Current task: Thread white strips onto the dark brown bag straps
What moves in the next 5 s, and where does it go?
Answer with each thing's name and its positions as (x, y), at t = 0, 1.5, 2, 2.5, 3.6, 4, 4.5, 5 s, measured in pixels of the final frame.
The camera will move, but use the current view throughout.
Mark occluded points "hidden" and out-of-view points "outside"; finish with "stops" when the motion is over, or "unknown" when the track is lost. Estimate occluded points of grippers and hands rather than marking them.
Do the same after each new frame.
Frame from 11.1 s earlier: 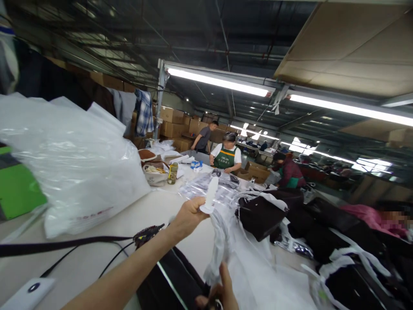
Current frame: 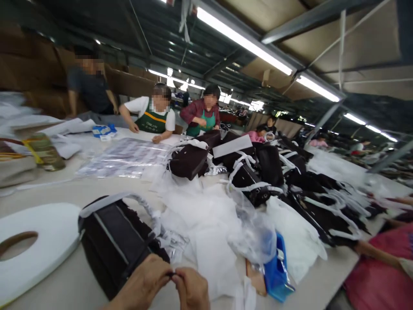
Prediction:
short white strip: hidden (239, 307) (238, 286) (237, 278) (177, 304) (165, 299) (187, 308) outside

